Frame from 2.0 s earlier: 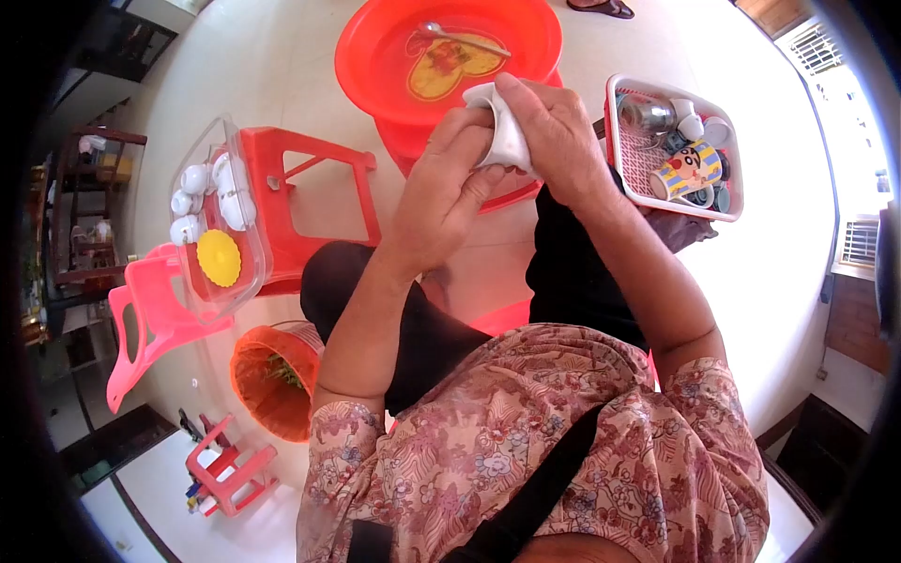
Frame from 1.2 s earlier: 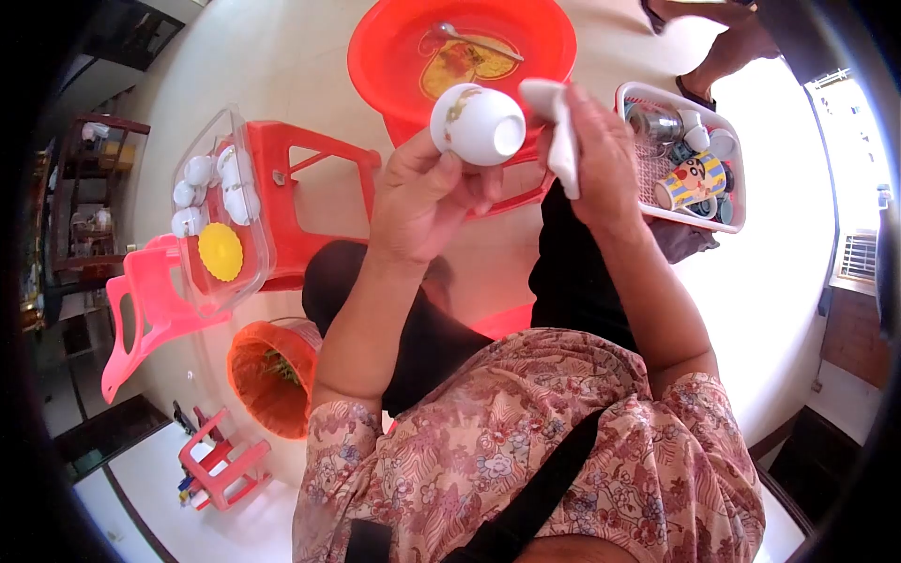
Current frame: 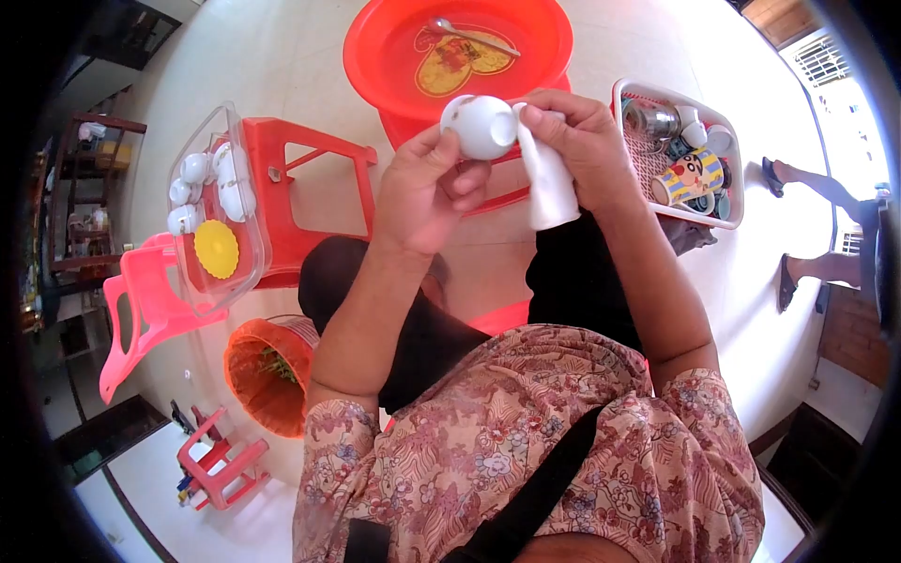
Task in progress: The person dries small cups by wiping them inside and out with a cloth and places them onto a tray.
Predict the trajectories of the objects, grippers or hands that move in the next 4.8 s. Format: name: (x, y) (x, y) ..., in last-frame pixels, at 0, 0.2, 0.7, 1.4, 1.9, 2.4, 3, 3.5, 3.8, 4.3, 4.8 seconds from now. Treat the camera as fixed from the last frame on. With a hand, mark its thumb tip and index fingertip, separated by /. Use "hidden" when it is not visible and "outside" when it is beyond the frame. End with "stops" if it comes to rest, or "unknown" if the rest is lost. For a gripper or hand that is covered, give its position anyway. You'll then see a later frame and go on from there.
white wiping cloth: (549, 180) (538, 160) (511, 152) (515, 195) (522, 195) (512, 189) (510, 185) (506, 184) (534, 174) (540, 179) (505, 204)
small white teacup with gold pattern: (479, 127) (473, 124) (483, 144) (478, 117) (503, 128) (501, 122) (486, 143) (488, 142) (497, 151) (499, 152) (496, 132)
left hand: (445, 127)/(480, 118) (433, 122)/(464, 118) (479, 145)/(497, 152) (450, 141)/(488, 128) (501, 165)/(510, 135) (502, 161)/(510, 152) (490, 156)/(499, 143) (478, 153)/(494, 140) (482, 152)/(498, 140) (485, 162)/(499, 136) (487, 166)/(504, 161)
right hand: (525, 114)/(513, 115) (527, 106)/(519, 97) (492, 91)/(492, 104) (496, 134)/(477, 135) (546, 103)/(527, 103) (502, 133)/(518, 101) (502, 116)/(499, 103) (485, 141)/(497, 104) (511, 114)/(492, 116) (520, 111)/(487, 126) (500, 129)/(504, 111)

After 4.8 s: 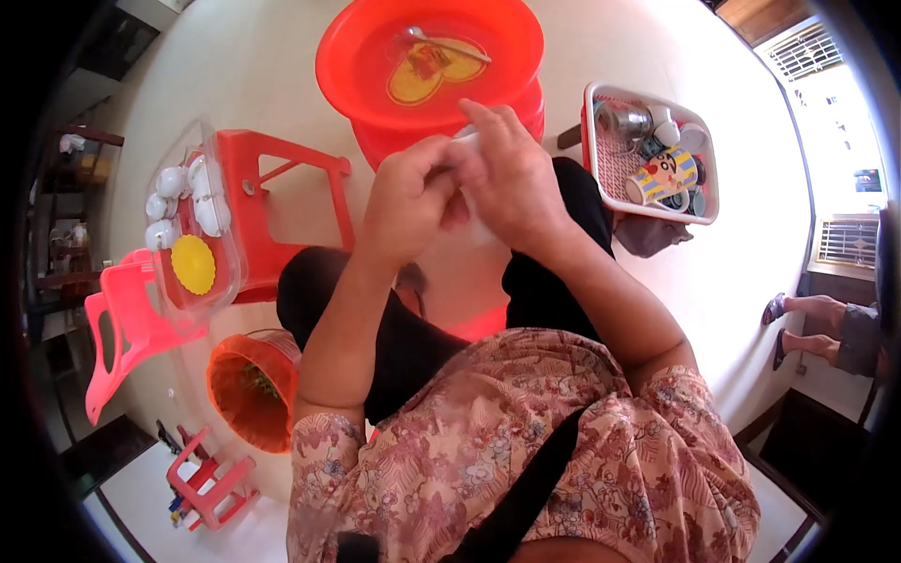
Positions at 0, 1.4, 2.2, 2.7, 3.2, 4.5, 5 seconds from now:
white wiping cloth: (476, 211) (508, 182) (501, 195) (560, 155) (516, 183) (462, 166) (531, 161)
small white teacup with gold pattern: (466, 139) (488, 167) (484, 166) (496, 168) (488, 158) hidden (509, 162)
left hand: (457, 173)/(474, 168) (485, 193)/(498, 179) (485, 203)/(496, 191) (470, 197)/(498, 158) (491, 200)/(498, 177) (465, 176)/(481, 146) (496, 195)/(511, 171)
right hand: (470, 136)/(473, 118) (490, 123)/(494, 143) (493, 129)/(493, 138) (520, 130)/(508, 123) (497, 111)/(479, 133) (474, 175)/(458, 134) (502, 130)/(490, 132)

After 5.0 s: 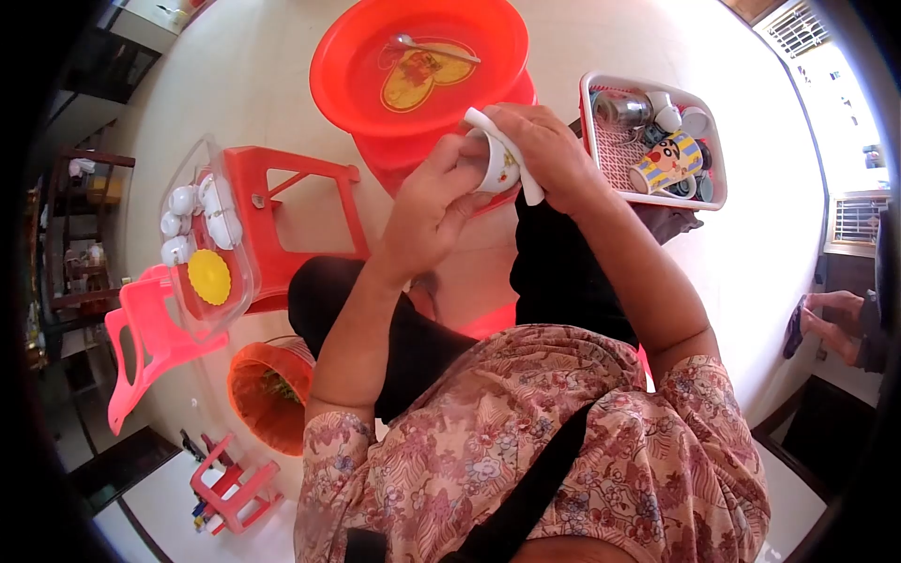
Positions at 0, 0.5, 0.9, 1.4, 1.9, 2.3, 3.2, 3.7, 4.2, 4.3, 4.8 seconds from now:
white wiping cloth: (517, 158) (506, 165) (528, 144) (512, 175) (523, 143) (476, 211) (470, 132) (475, 137) (452, 166) (470, 152) (513, 162)
small white teacup with gold pattern: (493, 160) (480, 169) (472, 158) (471, 167) (437, 179) (414, 147) (405, 129) (412, 136) (420, 146) (436, 146) (464, 147)
left hand: (484, 194)/(496, 169) (469, 203)/(479, 187) (455, 197)/(472, 156) (461, 204)/(475, 183) (393, 213)/(429, 153) (370, 174)/(412, 131) (381, 143)/(406, 122) (386, 137)/(410, 122) (414, 149)/(436, 144) (430, 156)/(450, 148) (456, 168)/(468, 140)
right hand: (484, 130)/(474, 133) (479, 119)/(462, 127) (501, 140)/(487, 123) (467, 115)/(447, 135) (518, 78)/(469, 68) (468, 154)/(437, 155) (438, 122)/(458, 81) (449, 117)/(467, 87) (430, 122)/(434, 114) (440, 101)/(434, 121) (482, 115)/(462, 139)

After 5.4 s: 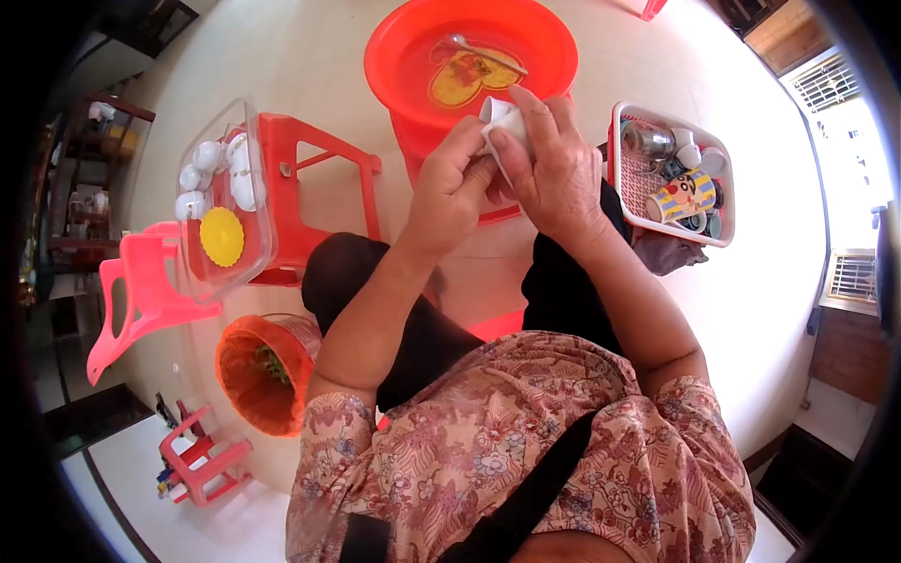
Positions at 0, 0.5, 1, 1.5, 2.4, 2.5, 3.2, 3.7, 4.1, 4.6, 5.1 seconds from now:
white wiping cloth: (507, 141) (571, 170) (523, 207) (512, 206) (503, 216) (502, 220) (500, 220) (607, 262) (691, 284) (710, 278) (713, 271)
small white teacup with gold pattern: (496, 115) (532, 158) (493, 122) (233, 217) (203, 244) (221, 238) (249, 213) stops
small white teacup with gold pattern: (688, 155) (688, 155) (688, 155) (688, 155) (688, 155) (688, 155) (688, 155) (688, 155) (688, 155) (688, 155) (668, 158)
left hand: (495, 154)/(510, 142) (509, 187)/(533, 160) (486, 159)/(492, 137) (223, 215)/(231, 209) (213, 247)/(185, 238) (231, 243)/(204, 231) (251, 221)/(235, 214) (240, 203)/(214, 191) (556, 121)/(572, 91) (693, 162)/(711, 152) (706, 162)/(714, 156)
right hand: (494, 136)/(518, 97) (538, 107)/(490, 137) (512, 161)/(490, 176) (503, 172)/(467, 185) (489, 180)/(464, 196) (485, 181)/(463, 198) (490, 186)/(474, 201) (602, 221)/(584, 241) (701, 255)/(680, 247) (718, 252)/(702, 245) (720, 250)/(701, 238)

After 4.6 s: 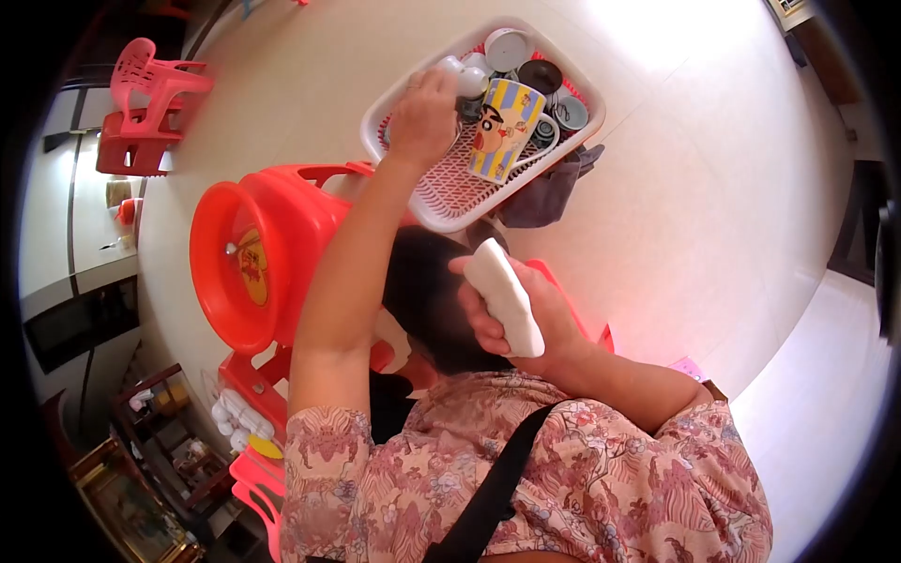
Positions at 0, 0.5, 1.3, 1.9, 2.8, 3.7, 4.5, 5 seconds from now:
white wiping cloth: (505, 297) (510, 279) (449, 351) (268, 396) (263, 396) (291, 410) (277, 413) (283, 370)
small white teacup with gold pattern: (472, 82) (419, 148) (309, 330) (278, 375) (288, 359) (276, 375) (274, 373) (271, 383)
left hand: (450, 108)/(454, 74) (475, 77)/(476, 60) (280, 378)/(277, 326) (284, 418)/(248, 394) (280, 407)/(260, 372) (243, 408)/(250, 392) (241, 403)/(248, 391) (257, 423)/(265, 416)
right hand: (498, 251)/(465, 269) (508, 234)/(466, 252) (428, 317)/(403, 325) (236, 390)/(248, 377) (233, 385)/(248, 383) (269, 408)/(252, 382) (259, 404)/(236, 379) (296, 380)/(244, 368)

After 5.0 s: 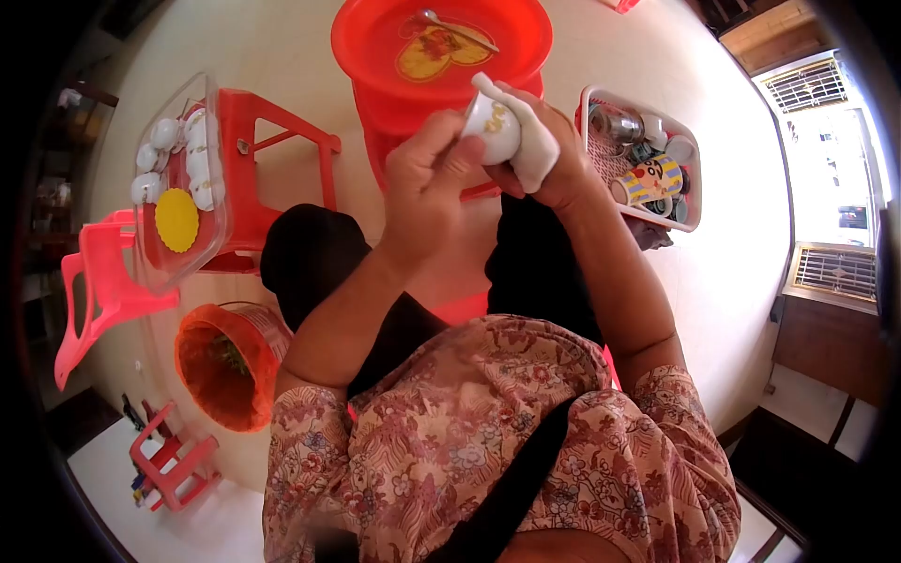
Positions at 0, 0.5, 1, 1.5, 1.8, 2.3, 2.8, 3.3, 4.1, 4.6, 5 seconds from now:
white wiping cloth: (529, 138) (474, 151) (478, 132) (536, 137) (485, 152) (523, 143) (555, 164) (562, 147) (548, 153) (478, 151) (547, 149)
small white teacup with gold pattern: (491, 129) (497, 130) (502, 130) (507, 130) (491, 119) (506, 135) (523, 165) (513, 153) (520, 160) (517, 153) (514, 148)
left hand: (482, 134)/(495, 142) (460, 129)/(477, 131) (476, 150)/(487, 133) (495, 155)/(505, 138) (474, 157)/(484, 146) (495, 158)/(514, 135) (501, 193)/(517, 178) (504, 172)/(521, 134) (506, 187)/(520, 169) (479, 155)/(496, 139) (496, 178)/(515, 160)
right hand: (486, 159)/(476, 84) (466, 128)/(480, 106) (475, 131)/(496, 90) (500, 116)/(491, 114) (482, 139)/(502, 99) (521, 107)/(498, 123) (516, 122)/(482, 146) (559, 108)/(512, 120) (507, 140)/(490, 134) (476, 141)/(497, 96) (520, 115)/(477, 121)

